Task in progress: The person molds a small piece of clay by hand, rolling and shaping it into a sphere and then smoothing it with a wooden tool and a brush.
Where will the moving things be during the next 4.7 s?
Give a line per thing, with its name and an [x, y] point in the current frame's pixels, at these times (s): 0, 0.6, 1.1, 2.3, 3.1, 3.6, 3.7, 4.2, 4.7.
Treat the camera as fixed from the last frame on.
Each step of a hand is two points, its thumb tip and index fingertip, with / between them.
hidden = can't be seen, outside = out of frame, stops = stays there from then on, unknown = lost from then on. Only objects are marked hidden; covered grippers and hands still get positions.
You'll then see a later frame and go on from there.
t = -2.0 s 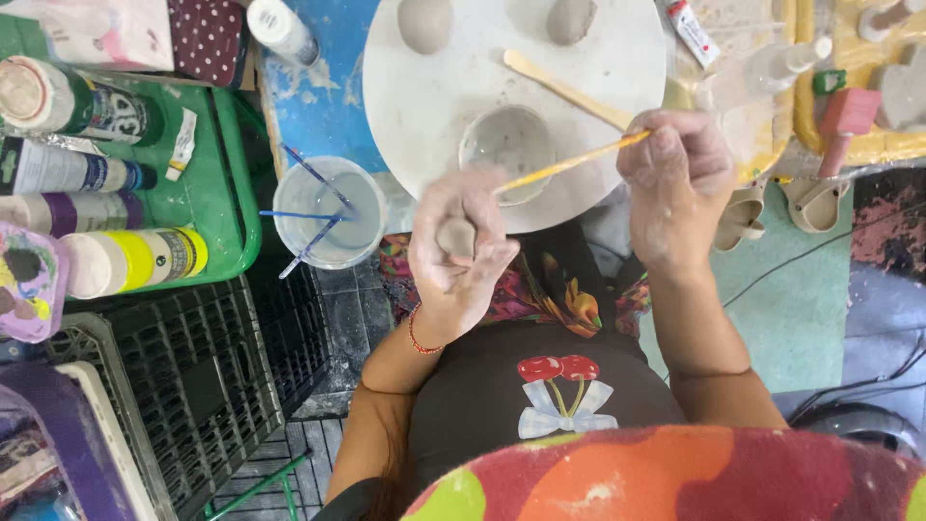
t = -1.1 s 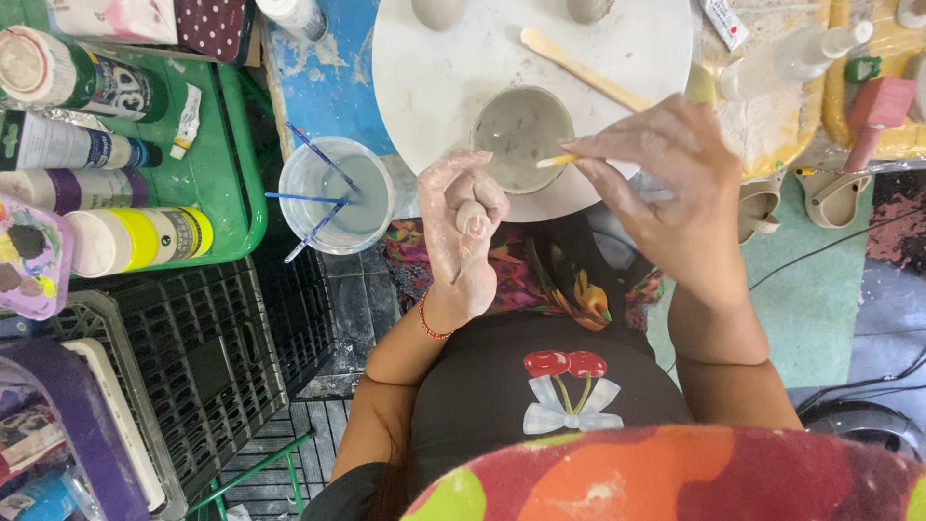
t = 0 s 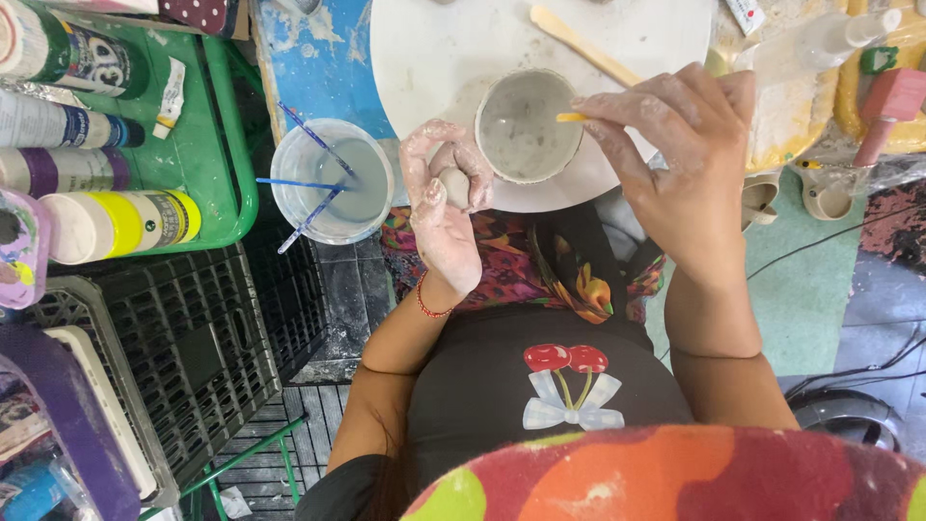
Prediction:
small gray clay piece: [454, 188] [453, 189] [455, 200] [446, 168] [459, 188] [544, 243] [544, 245] [564, 251] [557, 253]
yellow paintbrush: [586, 116] [578, 122] [554, 126] [437, 124] [379, 155] [651, 204] [660, 202] [708, 230] [697, 227]
left hand: [434, 184]/[455, 135] [434, 182]/[453, 140] [433, 183]/[446, 157] [459, 176]/[437, 155] [471, 209]/[472, 167] [562, 287]/[561, 214] [564, 294]/[568, 215] [586, 298]/[590, 210] [570, 279]/[582, 212]
right hand: [593, 134]/[591, 117] [585, 130]/[578, 119] [562, 131]/[565, 122] [503, 144]/[448, 121] [407, 181]/[406, 157] [680, 205]/[672, 202] [680, 202]/[684, 198] [729, 229]/[701, 225] [710, 237]/[683, 228]

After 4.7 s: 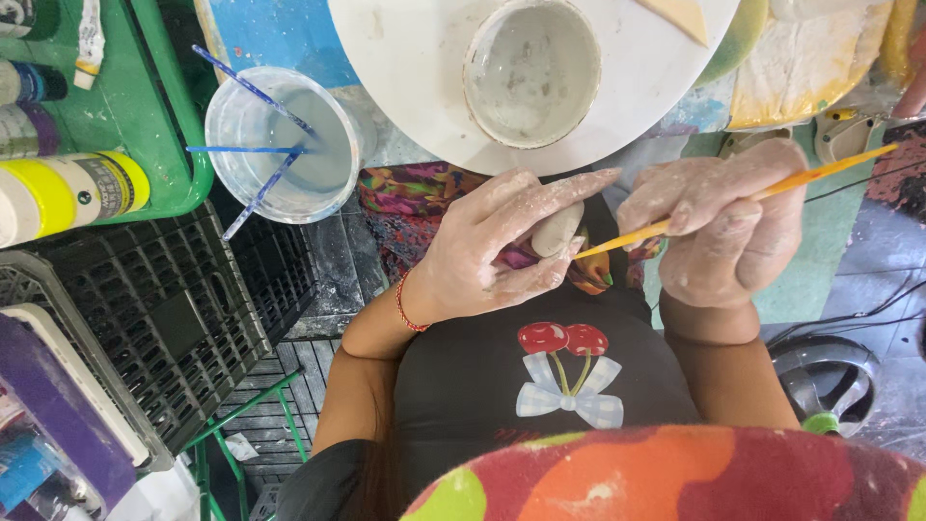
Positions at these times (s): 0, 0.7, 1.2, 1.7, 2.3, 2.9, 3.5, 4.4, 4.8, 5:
yellow paintbrush: [734, 201] [706, 217] [697, 218] [701, 223] [714, 206] [722, 205] [721, 194] [701, 214] [715, 207] [716, 206]
left hand: [572, 258]/[589, 182] [566, 247]/[589, 176] [557, 247]/[582, 169] [557, 244]/[582, 169] [566, 238]/[585, 168] [565, 251]/[587, 172] [572, 255]/[591, 165] [563, 256]/[572, 167] [566, 261]/[583, 172] [562, 265]/[580, 178]
right hand: [751, 218]/[713, 199] [640, 235]/[691, 200] [624, 224]/[684, 200] [624, 224]/[683, 200] [636, 206]/[688, 182] [651, 207]/[694, 189] [650, 201]/[696, 180] [623, 217]/[670, 196] [651, 203]/[704, 185] [649, 205]/[700, 184]

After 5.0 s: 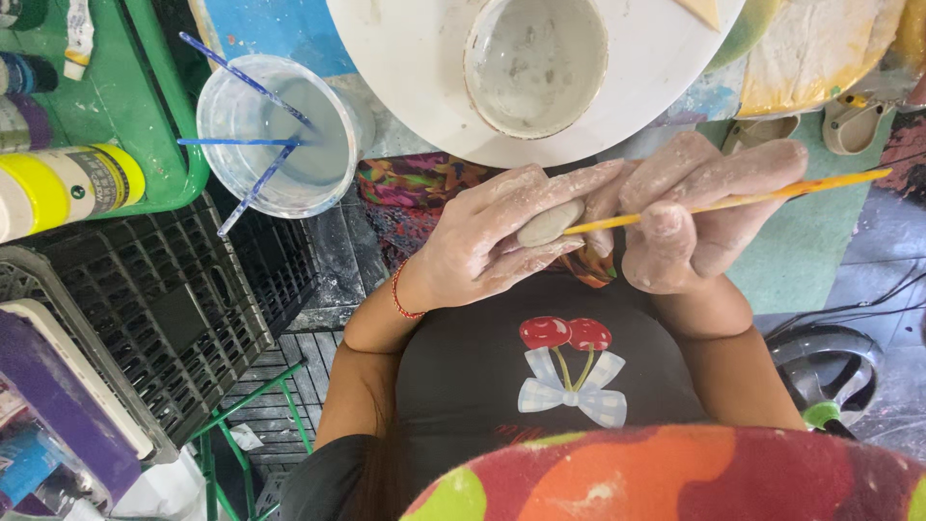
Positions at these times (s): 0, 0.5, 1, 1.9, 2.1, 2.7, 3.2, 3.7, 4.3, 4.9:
small gray clay piece: [550, 224] [552, 230] [550, 239] [549, 252] [548, 253] [547, 251] [543, 248] [547, 248] [544, 237] [550, 234]
yellow paintbrush: [728, 203] [724, 204] [738, 201] [743, 201] [733, 213] [731, 225] [740, 216] [733, 220] [730, 201] [697, 216]
left hand: [567, 262]/[586, 173] [567, 267]/[597, 176] [568, 266]/[590, 200] [580, 269]/[602, 210] [575, 268]/[599, 211] [574, 269]/[601, 206] [569, 267]/[591, 206] [568, 262]/[588, 207] [566, 247]/[583, 189] [558, 241]/[588, 179]
right hand: [658, 201]/[712, 179] [660, 204]/[707, 179] [677, 200]/[721, 182] [684, 209]/[719, 192] [669, 220]/[711, 198] [664, 232]/[707, 209] [664, 210]/[711, 193] [675, 218]/[705, 205] [651, 203]/[692, 188] [633, 210]/[693, 182]

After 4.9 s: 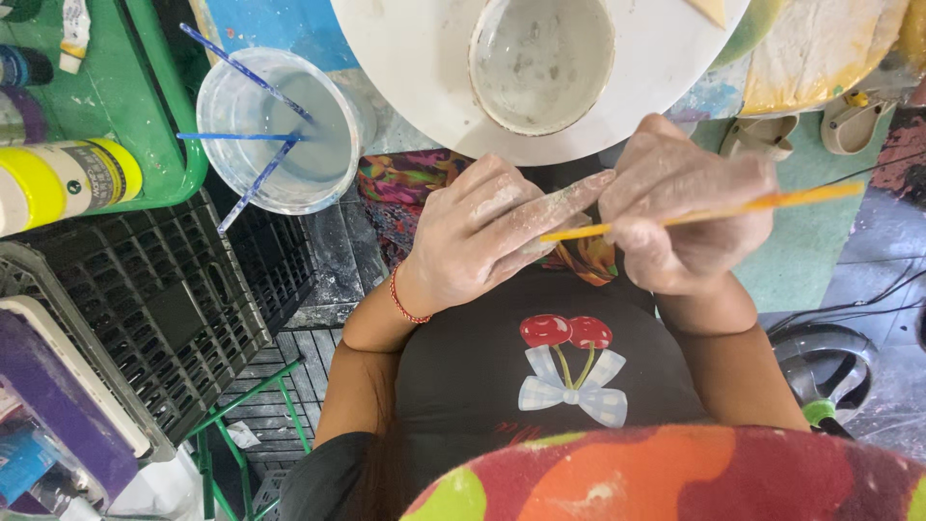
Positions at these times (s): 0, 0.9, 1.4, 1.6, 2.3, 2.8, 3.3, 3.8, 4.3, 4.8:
small gray clay piece: [553, 232] [544, 224] [536, 220] [530, 219] [527, 202] [531, 212] [533, 214] [527, 216] [517, 189] [487, 156]
yellow paintbrush: [702, 214] [739, 206] [672, 218] [735, 187] [725, 182] [722, 176] [697, 174] [711, 143] [738, 154] [330, 138]
left hand: [560, 238]/[592, 176] [557, 211]/[589, 158] [560, 227]/[581, 161] [568, 224]/[580, 160] [562, 216]/[572, 144] [560, 222]/[571, 156] [566, 224]/[574, 159] [565, 226]/[575, 164] [538, 202]/[540, 145] [468, 170]/[461, 119]
right hand: [638, 208]/[698, 179] [638, 208]/[694, 187] [609, 223]/[656, 202] [648, 194]/[697, 171] [639, 181]/[685, 165] [636, 186]/[682, 165] [641, 174]/[675, 153] [654, 152]/[686, 135] [710, 152]/[715, 131] [344, 155]/[326, 125]

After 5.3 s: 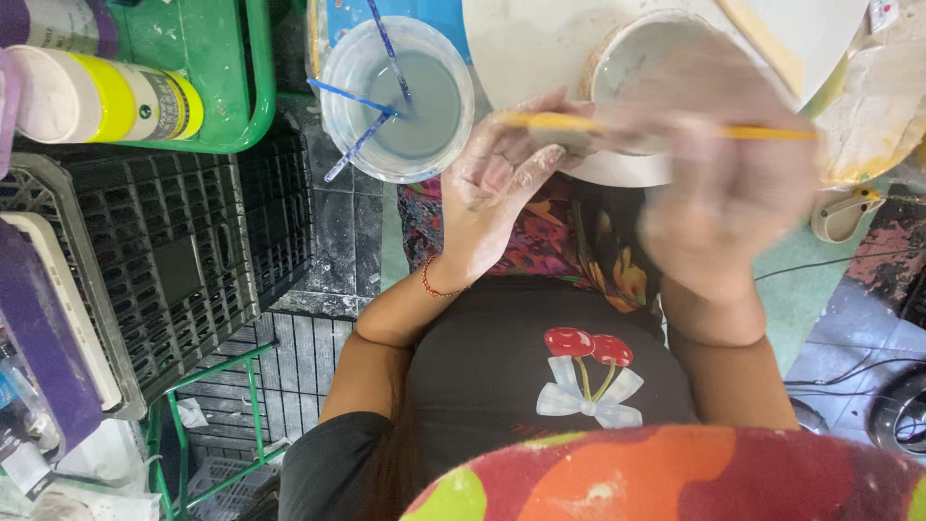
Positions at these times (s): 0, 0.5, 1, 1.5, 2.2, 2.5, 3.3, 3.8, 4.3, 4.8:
small gray clay piece: [564, 140] [626, 206] [624, 226] [612, 217] [606, 220] [605, 223] [607, 226] [598, 213] stops
yellow paintbrush: [670, 127] [778, 230] [753, 260] [782, 240] [788, 230] [793, 235] [741, 237] [757, 226] [755, 221] [737, 239]
left hand: [547, 165]/[542, 123] [610, 236]/[623, 168] [616, 248]/[636, 200] [610, 241]/[628, 196] [605, 243]/[620, 196] [606, 248]/[619, 197] [606, 254]/[620, 198] [601, 249]/[610, 192] [594, 256]/[599, 193] [596, 244]/[600, 188]
right hand: [646, 120]/[644, 119] [796, 233]/[781, 218] [732, 250]/[784, 231] [748, 227]/[795, 215] [746, 216]/[798, 204] [762, 230]/[793, 211] [728, 231]/[763, 211] [728, 220]/[770, 207] [733, 214]/[761, 206] [717, 236]/[737, 225]

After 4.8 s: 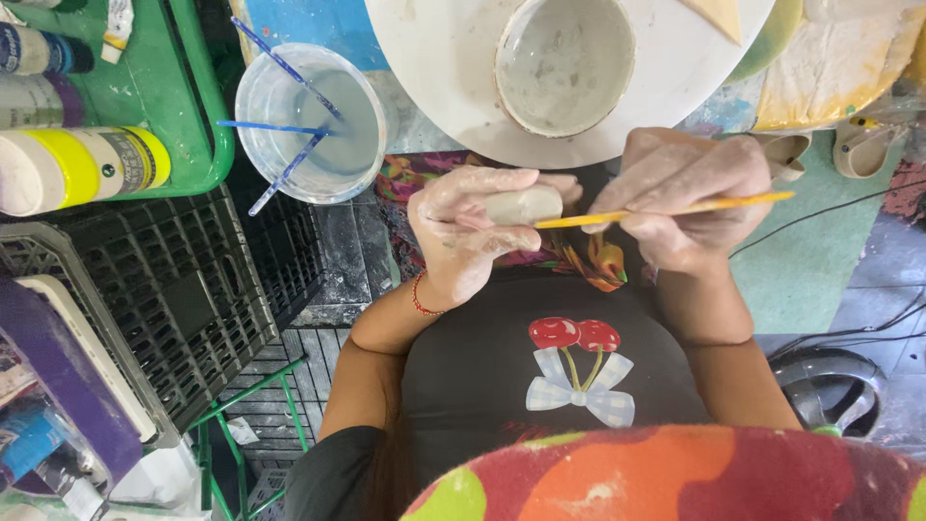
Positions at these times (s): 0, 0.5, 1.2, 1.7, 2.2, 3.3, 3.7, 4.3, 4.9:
small gray clay piece: [522, 205] [537, 197] [527, 214] [519, 257] [507, 246] [541, 230] [545, 222] [532, 209] [527, 218]
yellow paintbrush: [664, 210] [710, 189] [711, 157] [408, 88] [386, 100] [687, 243] [670, 259] [689, 207] [667, 200]
left hand: [529, 234]/[525, 176] [524, 222]/[535, 150] [521, 227]/[514, 200] [523, 278]/[519, 240] [513, 261]/[509, 231] [548, 235]/[535, 214] [541, 225]/[534, 201] [550, 220]/[531, 198] [536, 245]/[516, 212]
right hand: [641, 211]/[665, 194] [698, 194]/[722, 160] [697, 155]/[718, 141] [409, 116]/[407, 101] [395, 123]/[405, 108] [648, 239]/[700, 214] [648, 242]/[704, 224] [666, 199]/[700, 179] [653, 199]/[681, 178]

